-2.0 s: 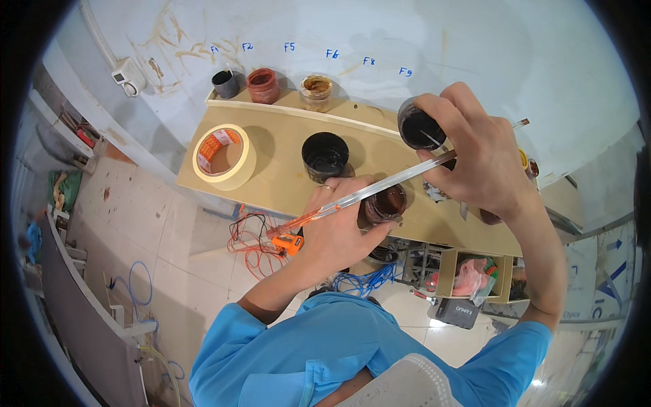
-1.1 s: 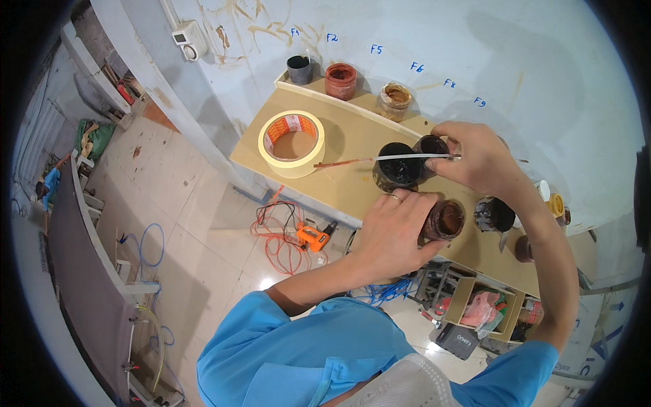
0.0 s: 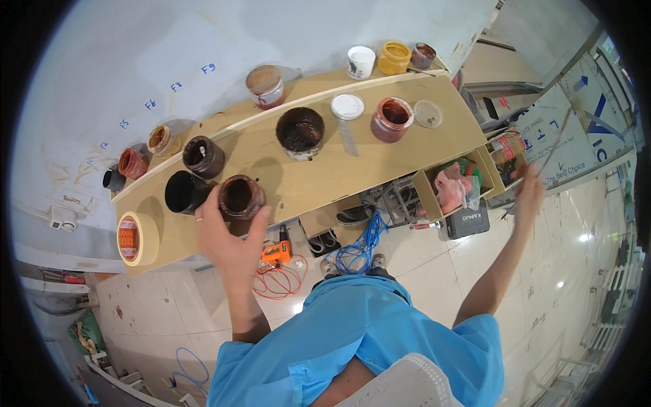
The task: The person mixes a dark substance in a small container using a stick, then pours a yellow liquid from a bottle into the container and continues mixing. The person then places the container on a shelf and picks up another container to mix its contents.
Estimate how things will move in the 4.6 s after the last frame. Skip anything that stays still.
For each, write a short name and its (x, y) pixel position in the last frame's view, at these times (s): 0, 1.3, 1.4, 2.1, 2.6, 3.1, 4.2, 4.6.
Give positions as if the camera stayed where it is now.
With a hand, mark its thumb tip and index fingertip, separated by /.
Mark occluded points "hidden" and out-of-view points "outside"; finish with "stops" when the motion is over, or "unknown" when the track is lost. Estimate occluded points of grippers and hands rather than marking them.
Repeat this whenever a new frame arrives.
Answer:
small jar of brown paint: (241, 197) (327, 197) (340, 194) (321, 225) (326, 224) (334, 228) (381, 241) (408, 257)
long metal stirring stick: (544, 163) (513, 156) (524, 102) (357, 32) (355, 54) (401, 115) (339, 40) hidden
wide jar of yellow paint: (394, 58) (394, 58) (394, 58) (400, 54) (405, 54) (436, 70) (384, 60) (470, 93)
left hand: (263, 207)/(221, 185) (349, 213)/(308, 182) (363, 213)/(323, 180) (342, 239)/(303, 212) (348, 239)/(310, 213) (356, 242)/(318, 217) (394, 258)/(364, 231) (416, 273)/(405, 237)
right hand: (534, 163)/(517, 168) (507, 168)/(499, 169) (507, 126)/(504, 121) (391, 68)/(389, 37) (397, 68)/(391, 35) (424, 86)/(417, 52) (377, 61)/(378, 37) (536, 133)/(531, 125)

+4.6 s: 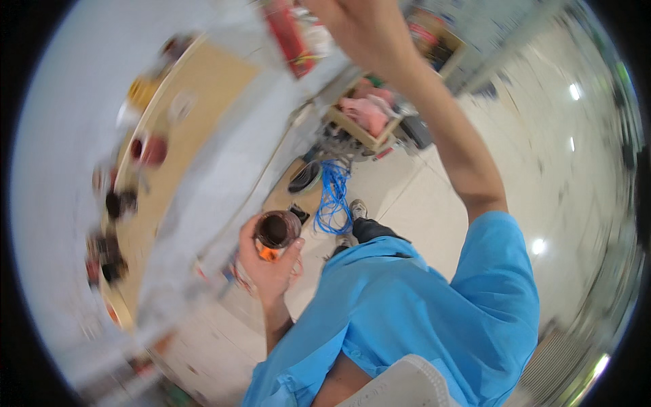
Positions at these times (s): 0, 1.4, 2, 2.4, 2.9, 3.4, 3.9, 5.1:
small jar of brown paint: (277, 230) (564, 118) (572, 87) (563, 67) (529, 64) (504, 70) (497, 68) hidden
long metal stirring stick: hidden (567, 120) (565, 81) (557, 63) (527, 69) (498, 69) (492, 67) (492, 55)
yellow plastic bottle: hidden hidden hidden hidden hidden hidden (434, 33) (494, 63)
left hand: (300, 241)/(262, 213) (559, 128)/(555, 114) (570, 97)/(563, 83) (541, 60)/(536, 53) (511, 72)/(508, 74) (437, 39)/(432, 39) (436, 25)/(429, 24) (496, 64)/(491, 58)
right hand: (298, 4)/outside (567, 130)/(564, 125) (573, 94)/(567, 89) (562, 74)/(559, 70) (528, 71)/(526, 66) (503, 76)/(501, 70) (498, 75)/(496, 68) (495, 58)/(495, 59)

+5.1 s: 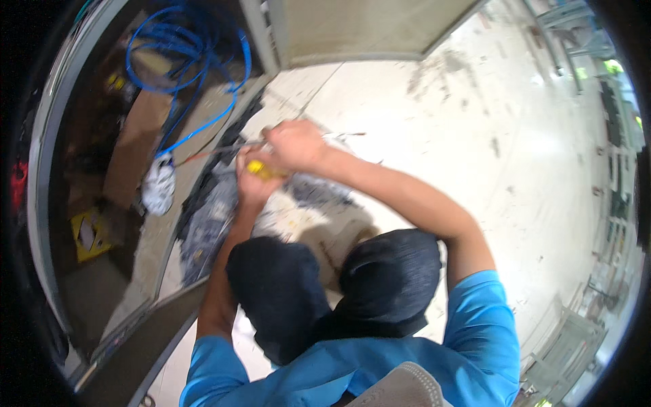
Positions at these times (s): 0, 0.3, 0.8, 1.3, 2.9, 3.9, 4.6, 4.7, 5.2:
long metal stirring stick: (244, 147) (251, 152) (303, 102) (318, 170) (373, 133) (371, 137) (374, 127) stops
yellow plastic bottle: (267, 168) (270, 172) (290, 167) (281, 194) (275, 169) (276, 171) (278, 167) stops
yellow bottle cap: (254, 166) (274, 151) (316, 123) (331, 161) (360, 142) stops
left hand: (275, 170)/(257, 149) (257, 158)/(270, 147) (298, 186)/(301, 144) (272, 215)/(292, 179) (267, 186)/(268, 163) stops
right hand: (257, 157)/(276, 147) (254, 162)/(272, 150) (304, 134)/(322, 132) (338, 177)/(332, 160) (372, 140)/(370, 145) (370, 142)/(366, 147) (369, 128)/(366, 128) stops

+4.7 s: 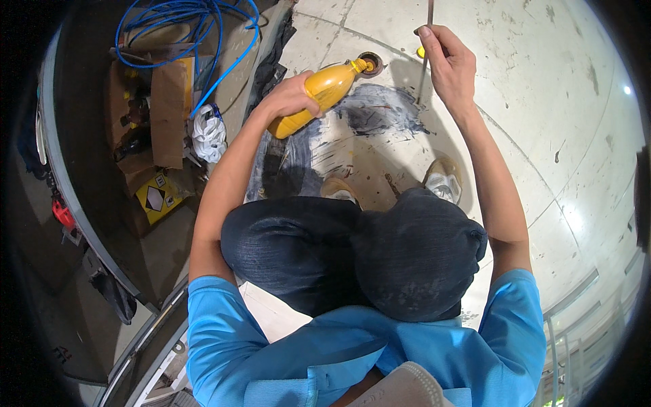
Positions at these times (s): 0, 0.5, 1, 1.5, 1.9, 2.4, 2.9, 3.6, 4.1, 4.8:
small jar of brown paint: (370, 65) (370, 65) (370, 65) (370, 65) (370, 65) (370, 65) (370, 65) (377, 78) (372, 82) (372, 89)
long metal stirring stick: (428, 31) (428, 28) (433, 16) (387, 38) (394, 34) (402, 41) (410, 51) (431, 74) (444, 87) (454, 100)
yellow plastic bottle: (318, 95) (321, 93) (319, 91) (315, 87) (301, 85) (298, 89) stops
right hand: (420, 31)/(419, 33) (419, 26)/(417, 28) (403, 27)/(403, 28) (374, 53)/(374, 49) (377, 53)/(377, 47) (383, 59)/(382, 54) (391, 65)/(390, 62) (402, 77)/(399, 75) (406, 87)/(404, 80) (419, 97)/(415, 90)

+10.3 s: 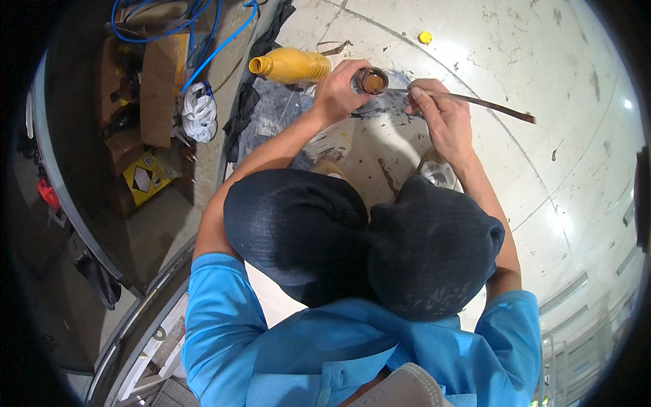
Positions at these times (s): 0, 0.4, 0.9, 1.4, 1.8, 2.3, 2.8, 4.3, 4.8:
small jar of brown paint: (370, 81) (369, 81) (370, 81) (367, 78) (367, 77) (368, 72) (369, 57) stops
long metal stirring stick: (455, 97) (451, 95) (455, 99) (464, 112) (449, 120) (457, 99) (436, 62) (438, 77) (435, 75)
yellow plastic bottle: (291, 66) (291, 66) (291, 66) (291, 66) (291, 66) (291, 66) (291, 66) (309, 86) (309, 83)
left hand: (370, 94)/(369, 64) (369, 95)/(366, 64) (371, 94)/(367, 63) (368, 94)/(365, 63) (366, 92)/(365, 62) (371, 87)/(364, 58) (376, 91)/(358, 67) (308, 102)/(312, 75) (309, 99)/(306, 71)
right hand: (418, 91)/(411, 90) (416, 90)/(409, 89) (416, 89)/(409, 89) (424, 94)/(418, 87) (416, 100)/(411, 89) (420, 83)/(412, 81) (400, 57)/(397, 54) (407, 68)/(404, 62) (404, 67)/(401, 61)

